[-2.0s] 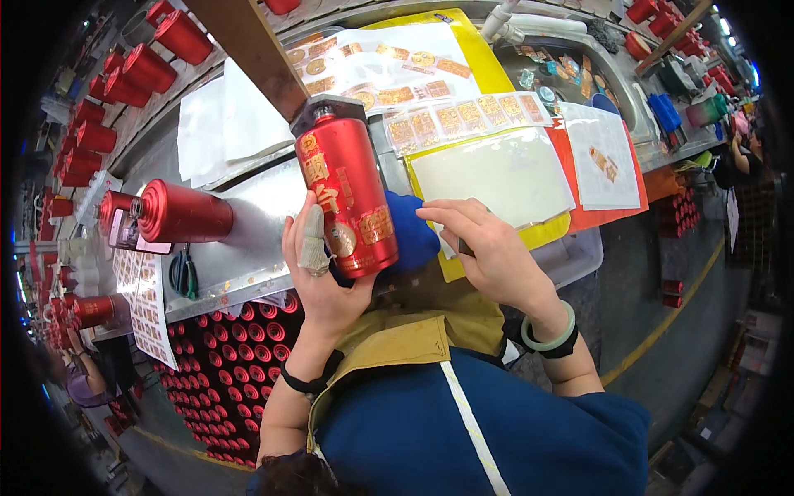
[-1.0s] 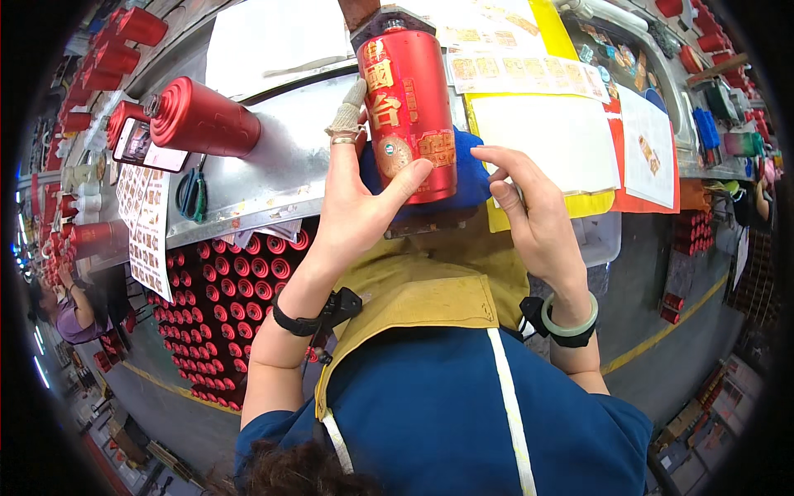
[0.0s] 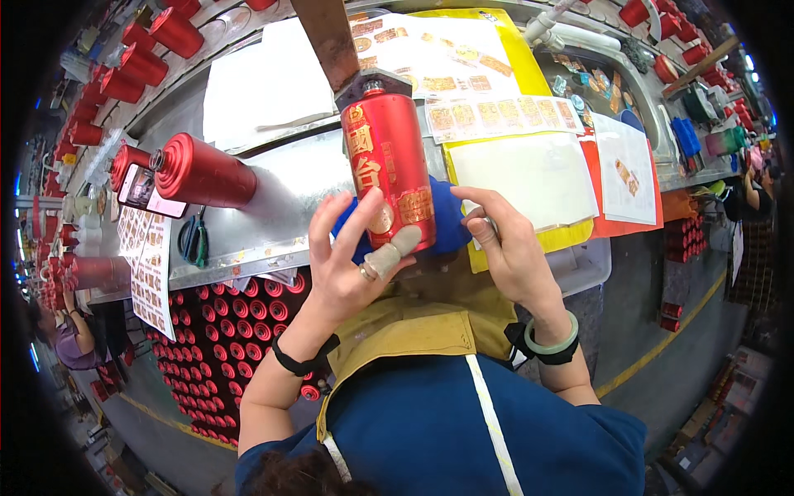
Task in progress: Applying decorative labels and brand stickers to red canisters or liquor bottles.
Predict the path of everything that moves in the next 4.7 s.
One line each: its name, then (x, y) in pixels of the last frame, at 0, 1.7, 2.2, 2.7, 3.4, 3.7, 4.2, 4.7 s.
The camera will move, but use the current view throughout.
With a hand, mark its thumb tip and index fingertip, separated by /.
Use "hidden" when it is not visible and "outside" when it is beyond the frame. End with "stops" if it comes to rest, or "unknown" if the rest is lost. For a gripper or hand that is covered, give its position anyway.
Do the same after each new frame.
dark green scraper card: (490, 226) hidden (489, 216) (500, 208) (478, 211) (470, 210) (466, 211) (463, 213)
left hand: (400, 255)/(407, 231) (400, 250)/(328, 186) (396, 217)/(337, 157) (396, 242)/(359, 181) (398, 216)/(351, 160) (407, 224)/(354, 156) (407, 225)/(353, 154) (402, 220)/(357, 156)
right hand: (467, 218)/(459, 194) (461, 222)/(456, 197) (468, 208)/(456, 184) (474, 198)/(465, 176) (450, 202)/(444, 178) (444, 204)/(437, 178) (441, 205)/(436, 180) (432, 214)/(436, 180)

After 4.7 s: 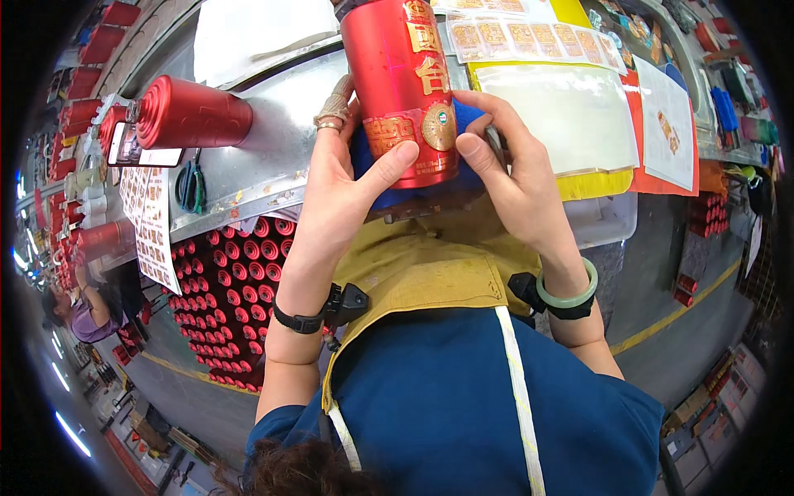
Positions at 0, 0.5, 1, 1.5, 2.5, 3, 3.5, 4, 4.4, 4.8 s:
red liquor bottle with gold lettering: (399, 91) (400, 91) (401, 88) (407, 91) (421, 87) (400, 88) stops
dark green scraper card: (494, 141) (484, 152) (496, 130) (490, 116) (506, 121) (494, 125) stops
gold rectangular decal: (390, 131) (389, 134) (391, 134) (420, 132) (427, 135) (430, 122) (406, 135) stops
left hand: (418, 146)/(364, 74) (423, 160)/(361, 73) (425, 178)/(361, 85) (374, 141)/(343, 78) (444, 151)/(372, 82) (422, 139)/(399, 70) (361, 137)/(347, 95) (376, 140)/(348, 89) (371, 140)/(343, 88) (357, 139)/(339, 96)
right hand: (456, 141)/(461, 102) (432, 157)/(457, 97) (454, 129)/(462, 91) (445, 111)/(452, 77) (462, 117)/(466, 84) (448, 127)/(445, 88) (442, 131)/(443, 87) unknown

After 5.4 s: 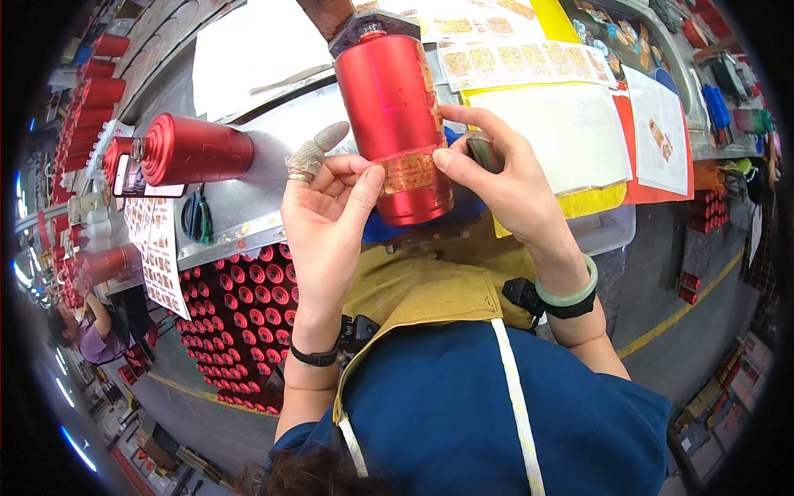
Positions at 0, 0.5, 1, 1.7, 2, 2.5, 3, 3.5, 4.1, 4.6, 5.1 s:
dark green scraper card: (484, 151) (484, 153) (482, 154) (477, 152) (476, 162) (469, 175) (424, 176) (490, 107) (486, 95) (404, 100) (437, 184)
left hand: (377, 171)/(343, 125) (379, 171)/(348, 135) (380, 174)/(342, 124) (375, 170)/(352, 119) (434, 223)/(360, 125) (412, 206)/(383, 165) (397, 201)/(357, 134) (408, 161)/(355, 103) (426, 193)/(448, 153) (442, 193)/(331, 132) (446, 188)/(392, 137)
right hand: (434, 155)/(437, 120) (429, 158)/(437, 119) (425, 164)/(438, 121) (432, 168)/(445, 117) (481, 144)/(477, 107) (468, 159)/(469, 133) (424, 158)/(429, 132) (497, 103)/(475, 61) (501, 97)/(486, 69) (433, 104)/(409, 88) (458, 163)/(427, 165)

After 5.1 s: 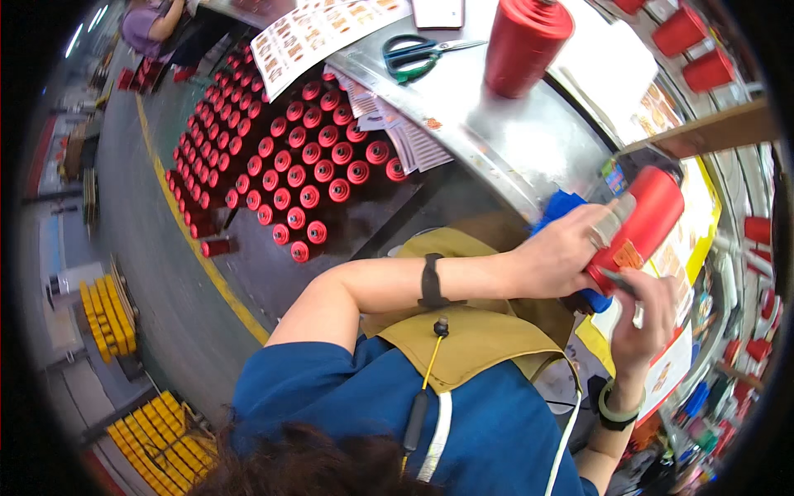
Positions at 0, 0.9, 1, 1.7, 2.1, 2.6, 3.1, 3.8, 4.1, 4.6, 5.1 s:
dark green scraper card: (618, 280) (678, 283) (676, 282) (671, 286) (675, 297) (665, 287) (651, 299) (640, 307) (646, 307) stops
stack of white decal sheets: hidden (442, 119) (442, 119) (455, 108) (463, 103) (452, 91) (418, 144) (407, 164) (406, 177) (408, 181) (402, 178)
left hand: (599, 280)/(626, 231) (374, 104)/(360, 98) (375, 96)/(359, 92) (451, 113)/(454, 122) (453, 105)/(462, 115) (472, 95)/(462, 94) (397, 194)/(396, 186) (381, 213)/(391, 191) (372, 231)/(386, 205) (376, 237)/(388, 210) (370, 235)/(384, 205)
right hand: (634, 284)/(633, 269) (690, 286)/(702, 271) (689, 287)/(703, 271) (682, 287)/(694, 270) (687, 289)/(701, 274) (678, 279)/(690, 262) (664, 295)/(677, 277) (652, 308)/(667, 293) (656, 307)/(671, 290) (661, 311)/(675, 298) (664, 310)/(681, 291)

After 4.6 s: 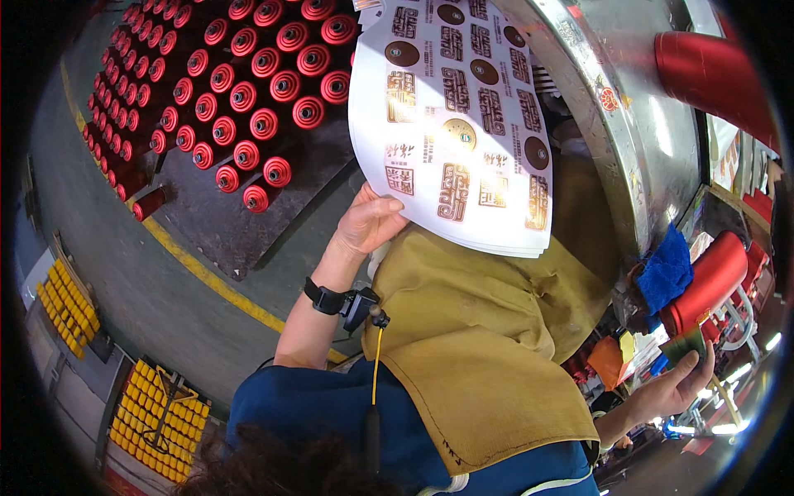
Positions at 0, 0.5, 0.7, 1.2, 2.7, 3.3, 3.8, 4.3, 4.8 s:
dark green scraper card: (684, 346) (687, 348) (686, 351) (683, 352) (657, 362) (697, 326) (729, 335) (722, 336) (722, 337)
stack of white decal sheets: (454, 130) (460, 133) (467, 133) (476, 133) (467, 76) hidden hidden hidden hidden
left hand: (393, 209)/(407, 163) (395, 215)/(413, 164) (396, 215)/(415, 162) (403, 217)/(420, 157) (511, 151)/(503, 125) (650, 295)/(707, 248) (646, 291)/(702, 277) (645, 291)/(700, 284) (644, 288)/(694, 303)
right hand: (696, 357)/(705, 343) (699, 358)/(711, 343) (696, 360)/(706, 347) (693, 362)/(704, 351) (660, 370)/(671, 365) (677, 340)/(692, 336) (728, 330)/(737, 334) (721, 334)/(731, 337) (720, 333)/(729, 337)

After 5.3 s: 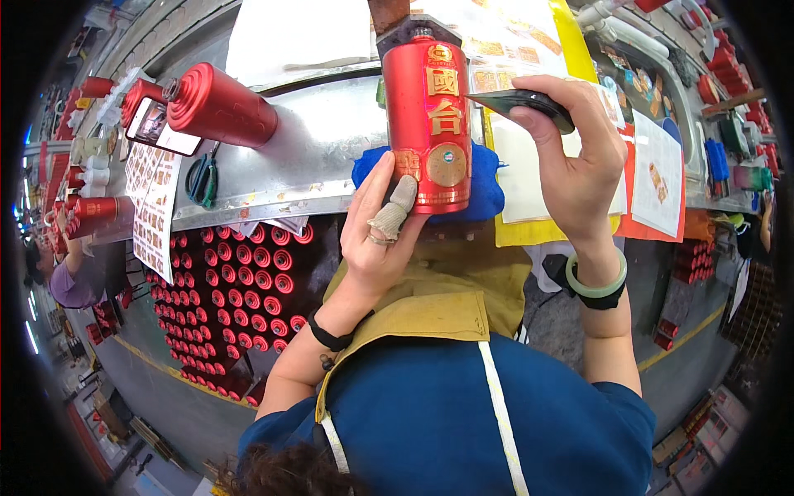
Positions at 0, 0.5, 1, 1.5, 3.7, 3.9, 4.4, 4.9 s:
dark green scraper card: (519, 107) (467, 119) (424, 231) (448, 125) (516, 117) (456, 175) (442, 162) (631, 154)
left hand: (423, 205)/(408, 173) (421, 198)/(384, 157) (414, 203)/(384, 156) (416, 197)/(386, 148) (444, 209)/(468, 170) (425, 206)/(393, 154) (417, 198)/(390, 136) (417, 195)/(400, 133)
right hand: (513, 112)/(520, 86) (471, 143)/(458, 131) (449, 213)/(434, 206) (472, 150)/(459, 146) (511, 125)/(519, 105) (468, 204)/(456, 192) (446, 173)/(442, 154) (592, 140)/(611, 126)

